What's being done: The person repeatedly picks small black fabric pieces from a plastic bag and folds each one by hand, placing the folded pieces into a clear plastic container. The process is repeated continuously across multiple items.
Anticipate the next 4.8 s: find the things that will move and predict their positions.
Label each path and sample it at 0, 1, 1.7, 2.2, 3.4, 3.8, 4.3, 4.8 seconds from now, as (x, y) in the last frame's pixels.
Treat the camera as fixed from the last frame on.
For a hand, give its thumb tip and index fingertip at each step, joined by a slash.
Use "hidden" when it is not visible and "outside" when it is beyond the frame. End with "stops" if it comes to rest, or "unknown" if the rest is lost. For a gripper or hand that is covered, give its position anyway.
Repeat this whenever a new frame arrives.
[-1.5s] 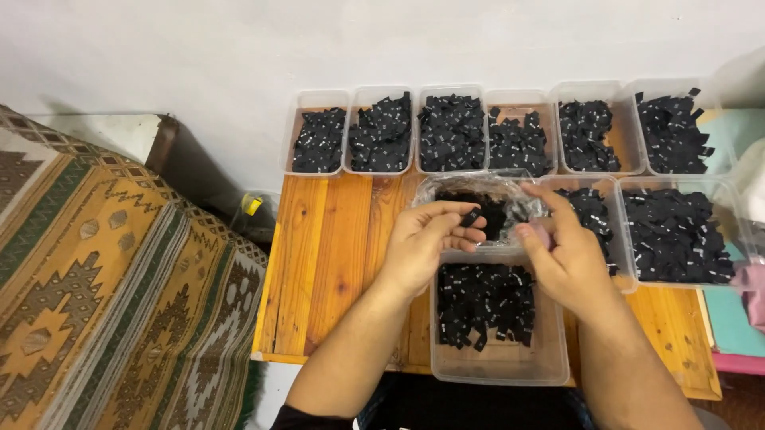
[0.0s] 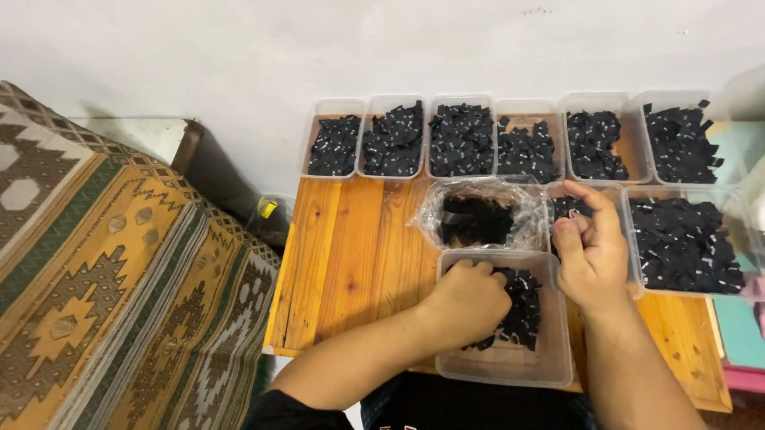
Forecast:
pink thread snips: (576, 220) (576, 222) (559, 244) (559, 241) (568, 238) (561, 237) (556, 240) (552, 242)
left hand: (483, 301)/(478, 309) (471, 292)/(467, 316) (497, 241)/(496, 226) (506, 226)/(504, 214) (512, 233)/(513, 216) (516, 231)/(516, 218) (511, 230)/(507, 215) (517, 232)/(511, 222)
right hand: (563, 220)/(566, 187) (566, 223)/(569, 188) (528, 252)/(525, 221) (523, 239)/(527, 231) (532, 232)/(532, 229) (527, 235)/(529, 227) (522, 242)/(525, 229) (516, 240)/(517, 231)

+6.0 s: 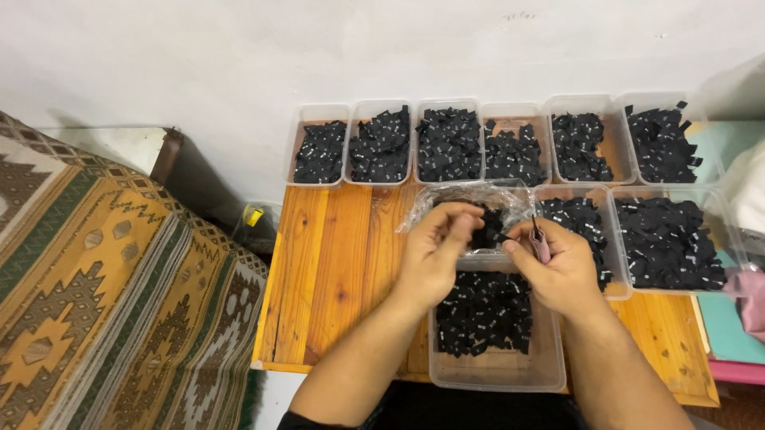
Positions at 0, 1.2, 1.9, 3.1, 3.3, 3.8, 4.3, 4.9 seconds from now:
pink thread snips: (539, 242) (511, 249) (510, 250) (510, 248) (510, 248) (509, 248) (510, 247) (521, 246)
left hand: (467, 216)/(479, 211) (488, 237)/(489, 227) (494, 238)/(495, 232) (490, 236)/(492, 233) (489, 237)/(491, 235) (491, 241)/(494, 238) (490, 238)/(492, 234) (471, 227)/(477, 212)
right hand: (506, 242)/(509, 237) (507, 251)/(495, 247) (505, 250)/(493, 249) (510, 245)/(492, 252) (508, 248)/(493, 252) (506, 248)/(493, 253) (510, 244)/(496, 249) (510, 247)/(511, 225)

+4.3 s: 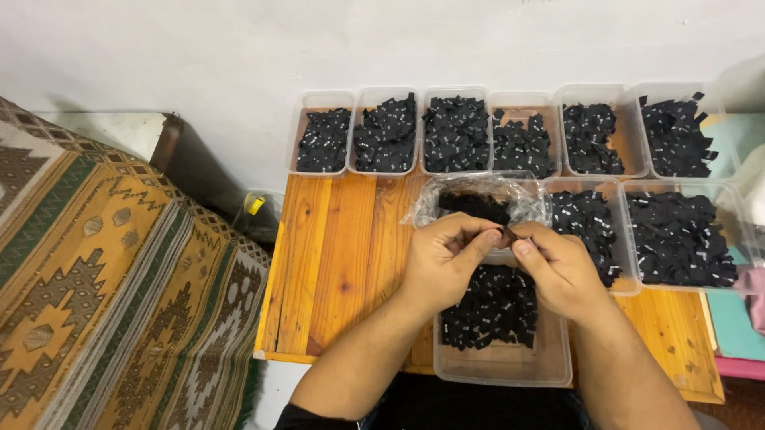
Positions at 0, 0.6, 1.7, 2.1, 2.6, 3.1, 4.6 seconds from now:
pink thread snips: (518, 239) (528, 238) (549, 239) (547, 240) (550, 240) (523, 236) (513, 244)
left hand: (498, 230)/(500, 226) (478, 218)/(485, 202) (501, 232)/(495, 222) (502, 236)/(504, 227) (507, 240)/(507, 228) (493, 230)/(497, 226) (496, 236)/(500, 236)
right hand: (518, 236)/(503, 241) (517, 239)/(518, 217) (515, 238)/(517, 232) (516, 241)/(516, 235) (513, 236)/(515, 233) (522, 239)/(501, 235) (510, 246)/(506, 261)

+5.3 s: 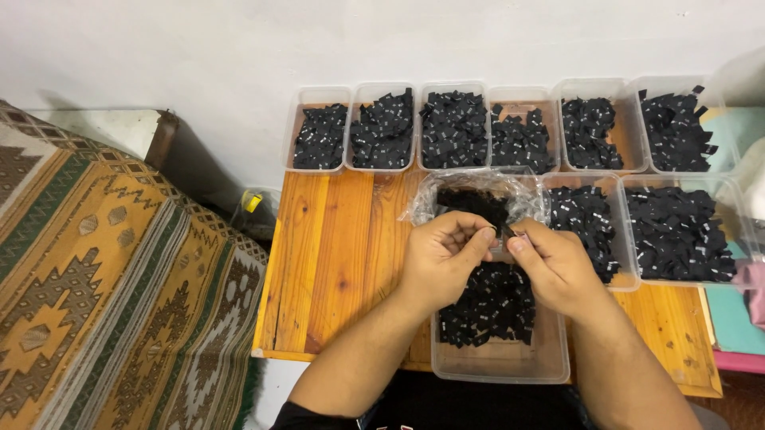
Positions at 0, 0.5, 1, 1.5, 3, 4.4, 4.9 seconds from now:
pink thread snips: (516, 236) (525, 237) (525, 237) (536, 240) (548, 232) (567, 223) (541, 241)
left hand: (489, 229)/(493, 227) (473, 220)/(482, 206) (477, 222)/(485, 202) (486, 229)/(488, 201) (488, 218)/(487, 205) (368, 167)/(365, 161) (485, 244)/(481, 231)
right hand: (514, 236)/(507, 252) (512, 240)/(518, 218) (512, 237)/(503, 208) (502, 242)/(505, 213) (516, 227)/(518, 222) (540, 213)/(538, 196) (508, 237)/(507, 225)

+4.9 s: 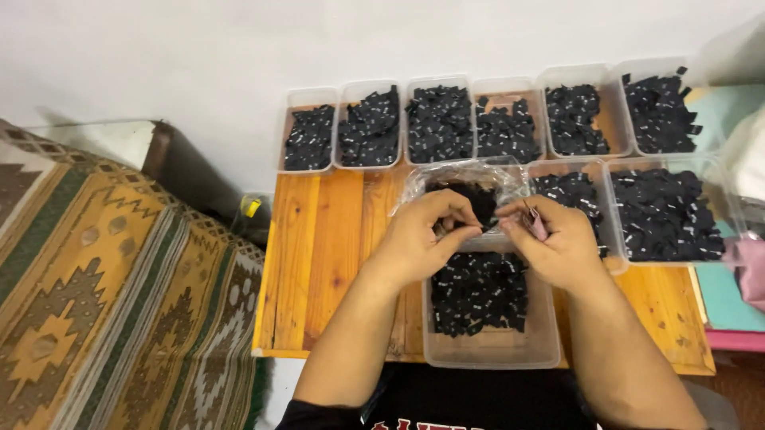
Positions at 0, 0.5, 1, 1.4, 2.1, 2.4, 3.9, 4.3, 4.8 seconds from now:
pink thread snips: (537, 225) (616, 146) (624, 130) (603, 185) (577, 248) (573, 261) (546, 243) (526, 251) (526, 252)
small black fabric label: hidden hidden hidden hidden (517, 249) (517, 248) (504, 229) (507, 235) (509, 239)
left hand: (480, 229)/(475, 217) (488, 302)/(504, 301) (490, 307)/(502, 316) (515, 280)/(512, 286) (505, 246)/(510, 251) (513, 257)/(512, 240) (501, 230)/(505, 225) (503, 235)/(507, 229) (510, 240)/(513, 233)
right hand: (503, 223)/(502, 211) (598, 150)/(613, 170) (614, 135)/(614, 133) (578, 179)/(555, 175) (530, 246)/(528, 242) (515, 240)/(516, 240) (551, 244)/(518, 232) (528, 260)/(515, 261) (526, 253)/(512, 263)

